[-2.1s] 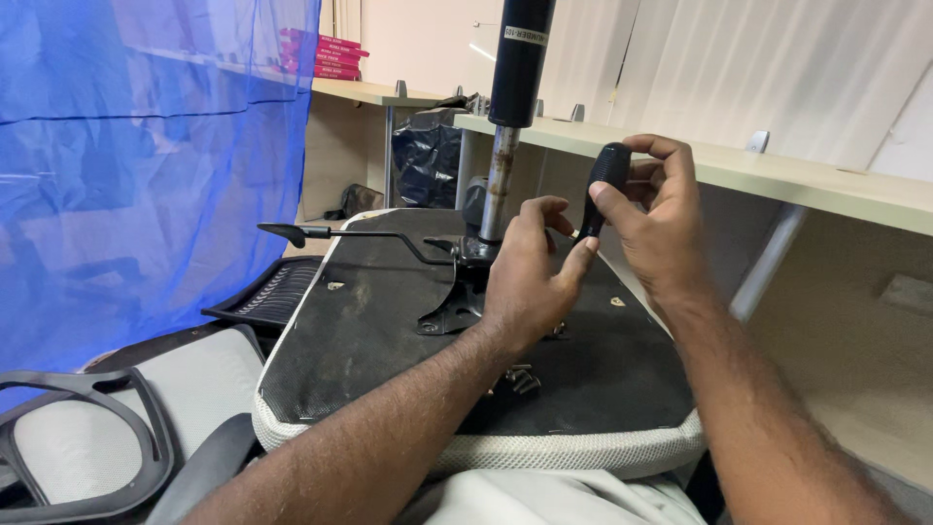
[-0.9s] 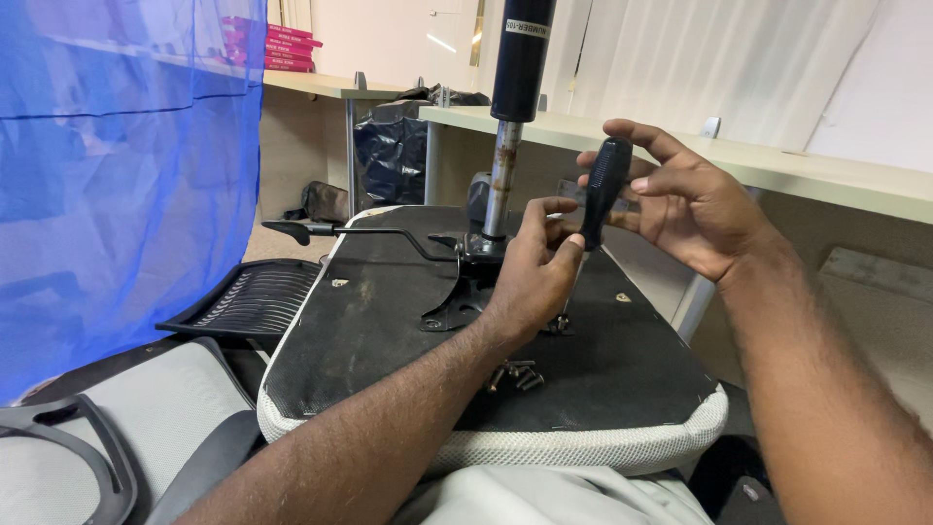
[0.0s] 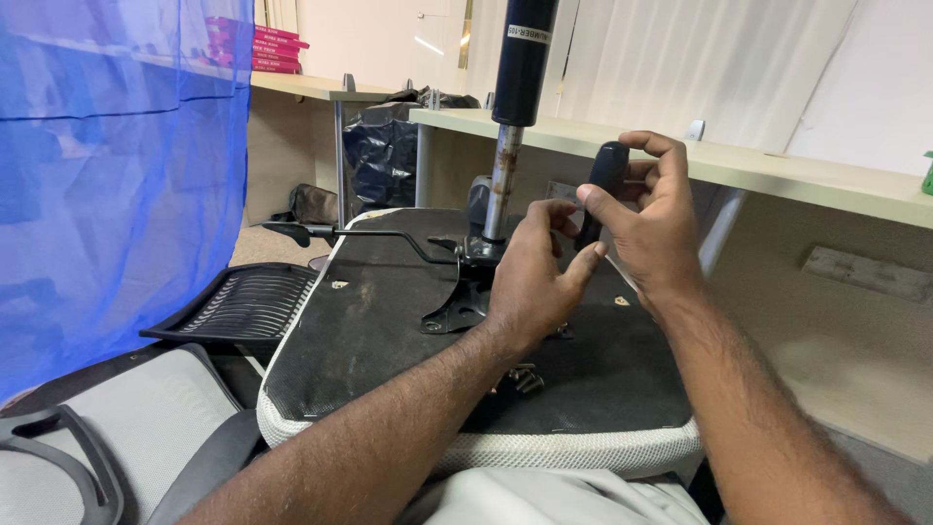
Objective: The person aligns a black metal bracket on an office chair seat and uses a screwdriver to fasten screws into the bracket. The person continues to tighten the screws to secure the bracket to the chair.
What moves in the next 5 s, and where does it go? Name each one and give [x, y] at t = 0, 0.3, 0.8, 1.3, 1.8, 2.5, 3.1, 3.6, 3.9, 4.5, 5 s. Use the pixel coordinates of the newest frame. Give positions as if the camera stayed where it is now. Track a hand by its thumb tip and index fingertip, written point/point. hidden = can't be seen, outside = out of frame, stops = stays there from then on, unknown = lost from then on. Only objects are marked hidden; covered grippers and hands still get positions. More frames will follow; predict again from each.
black-handled screwdriver: [593, 219] [597, 216] [593, 208] [607, 204] [606, 210] [589, 200] [594, 206] [596, 219] [593, 225] [594, 216] [596, 216]
left hand: [601, 248]/[567, 211] [601, 251]/[568, 212] [579, 240]/[562, 212] [581, 238]/[574, 211] [603, 240]/[575, 215] [584, 231]/[574, 208] [571, 234]/[578, 223] [597, 250]/[569, 231] [603, 259]/[571, 246] [583, 246]/[594, 248] [582, 243]/[589, 238]
right hand: [583, 191]/[622, 141] [582, 189]/[624, 143] [650, 150]/[638, 110] [627, 180]/[611, 131] [576, 174]/[621, 138] [645, 165]/[635, 139] [615, 185]/[604, 131] [574, 190]/[620, 145] [575, 196]/[623, 156] [632, 204]/[616, 134] [602, 203]/[610, 146]

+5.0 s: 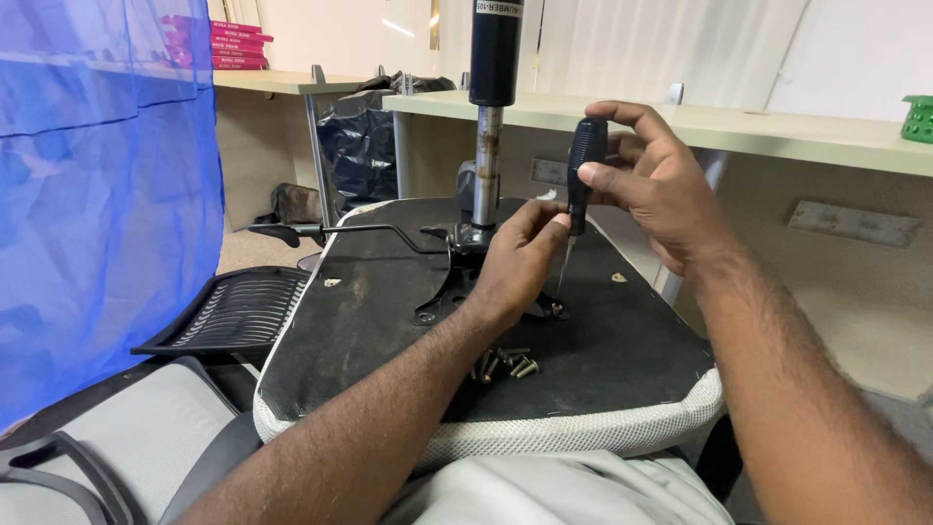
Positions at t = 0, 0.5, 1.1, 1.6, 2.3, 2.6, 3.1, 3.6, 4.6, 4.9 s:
black-handled screwdriver: [580, 188] [571, 193] [558, 176] [581, 175] [586, 176] [584, 176] [578, 184] [585, 188] [583, 190] [571, 184]
left hand: [569, 217]/[577, 212] [582, 225]/[556, 201] [554, 210]/[546, 189] [562, 210]/[560, 191] [595, 220]/[559, 193] [593, 227]/[557, 194] [573, 229]/[547, 197] [566, 226]/[567, 217] [589, 237]/[563, 223] [581, 223]/[568, 215]
right hand: [585, 174]/[588, 114] [542, 161]/[595, 115] [614, 151]/[601, 114] [609, 165]/[587, 91] [566, 164]/[603, 104] [559, 169]/[600, 110] [584, 170]/[595, 116] [605, 158]/[586, 104] [555, 164]/[614, 118] [610, 124]/[596, 125]

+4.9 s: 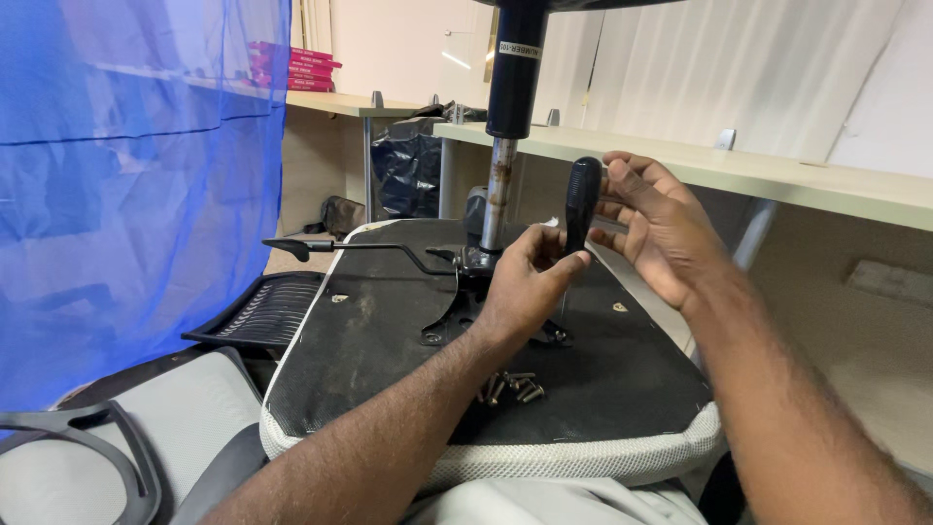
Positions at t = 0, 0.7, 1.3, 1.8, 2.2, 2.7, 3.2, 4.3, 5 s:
left hand: [587, 256]/[576, 246] [577, 243]/[592, 248] [612, 254]/[572, 233] [600, 256]/[570, 242] [588, 251]/[568, 247] [573, 254]/[578, 249] [569, 255]/[580, 255] [590, 265]/[574, 253] [576, 253]/[591, 252]
right hand: [616, 166]/[608, 164] [612, 194]/[586, 143] [577, 201]/[613, 146] [579, 207]/[619, 153] [627, 172]/[610, 173] [621, 184]/[605, 151] [594, 215]/[597, 154] [583, 198]/[596, 163] [627, 179]/[610, 141]

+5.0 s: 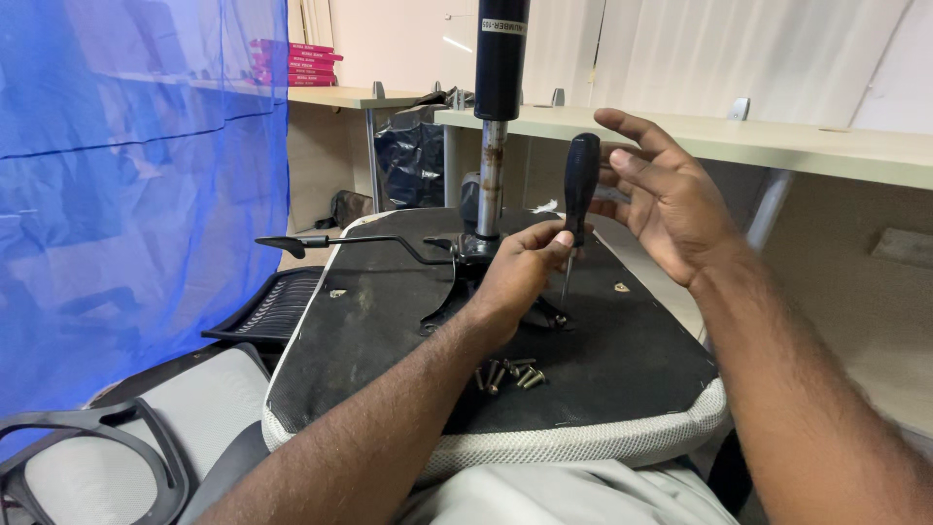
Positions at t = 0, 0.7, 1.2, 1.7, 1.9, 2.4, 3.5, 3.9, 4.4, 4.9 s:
left hand: [570, 234]/[586, 233] [571, 229]/[581, 227] [591, 238]/[570, 225] [585, 237]/[569, 232] [585, 236]/[569, 231] [565, 231]/[580, 235] [581, 252]/[558, 239] [576, 240]/[578, 234] [563, 233]/[587, 247] [576, 240]/[544, 212]
right hand: [614, 156]/[597, 117] [593, 180]/[597, 126] [561, 187]/[598, 128] [558, 192]/[589, 126] [597, 185]/[629, 126] [616, 170]/[597, 155] [538, 197]/[588, 141] [581, 185]/[606, 140] [597, 186]/[575, 130] [534, 186]/[578, 133]

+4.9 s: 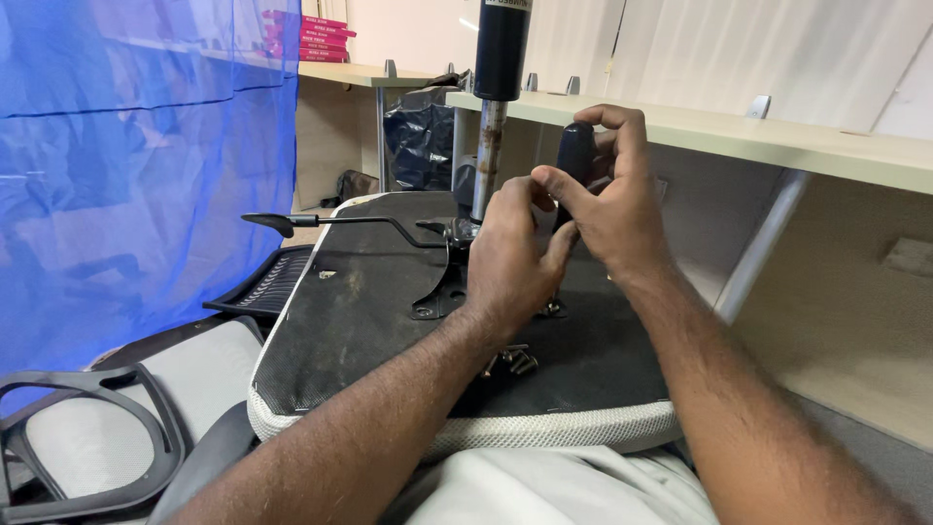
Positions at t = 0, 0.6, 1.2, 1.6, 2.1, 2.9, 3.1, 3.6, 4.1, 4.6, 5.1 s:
black-handled screwdriver: [569, 194] [560, 181] [574, 192] [569, 197] [565, 200] [575, 201] [575, 203] [562, 198] [582, 187] [592, 190] [582, 193]
left hand: [573, 227]/[542, 197] [561, 206]/[556, 191] [563, 209]/[574, 208] [572, 230]/[545, 210] [574, 238]/[554, 220] [556, 222]/[576, 235] [567, 221]/[577, 220] [579, 239]/[550, 216] [575, 225]/[580, 221] [573, 218]/[584, 217] [589, 236]/[564, 215]
right hand: [532, 169]/[581, 116] [585, 158]/[598, 107] [581, 173]/[571, 119] [537, 177]/[587, 131] [559, 162]/[583, 126] [577, 186]/[575, 132] [563, 177]/[588, 130] [529, 179]/[584, 133] [598, 170]/[575, 111] [602, 167]/[593, 121] [545, 172]/[584, 120]

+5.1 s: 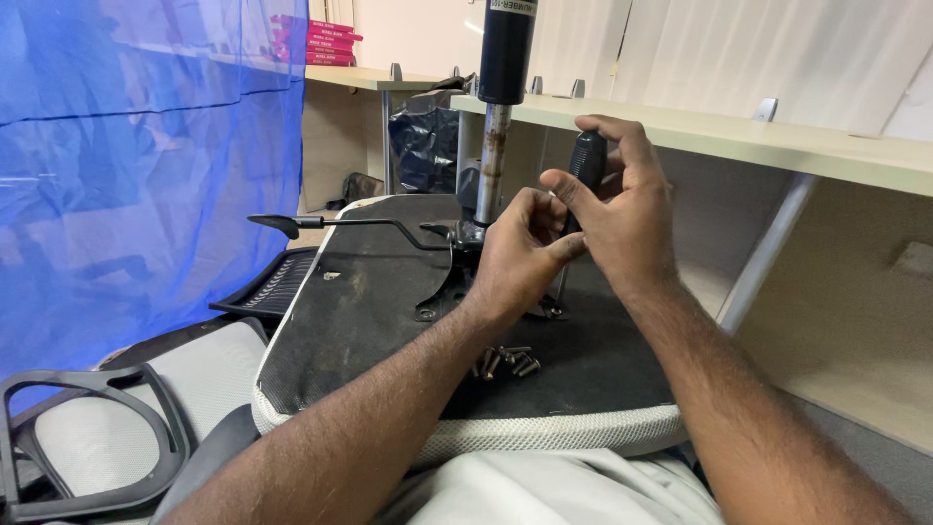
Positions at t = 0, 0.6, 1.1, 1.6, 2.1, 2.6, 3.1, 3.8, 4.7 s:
black-handled screwdriver: [579, 197] [574, 197] [575, 201] [588, 209] [571, 204] [573, 206] [558, 210] [569, 208] [589, 205]
left hand: [586, 240]/[562, 218] [562, 230]/[582, 236] [556, 227]/[581, 240] [583, 252]/[564, 232] [576, 240]/[562, 236] [562, 240]/[569, 240] [576, 250]/[551, 219] [587, 240]/[553, 204] [589, 233]/[598, 205]
right hand: [542, 176]/[581, 125] [606, 179]/[582, 122] [584, 188]/[571, 133] [562, 181]/[612, 138] [558, 176]/[576, 130] [578, 189]/[553, 140] [542, 199]/[540, 148] [574, 197]/[554, 148] [568, 193]/[599, 142]

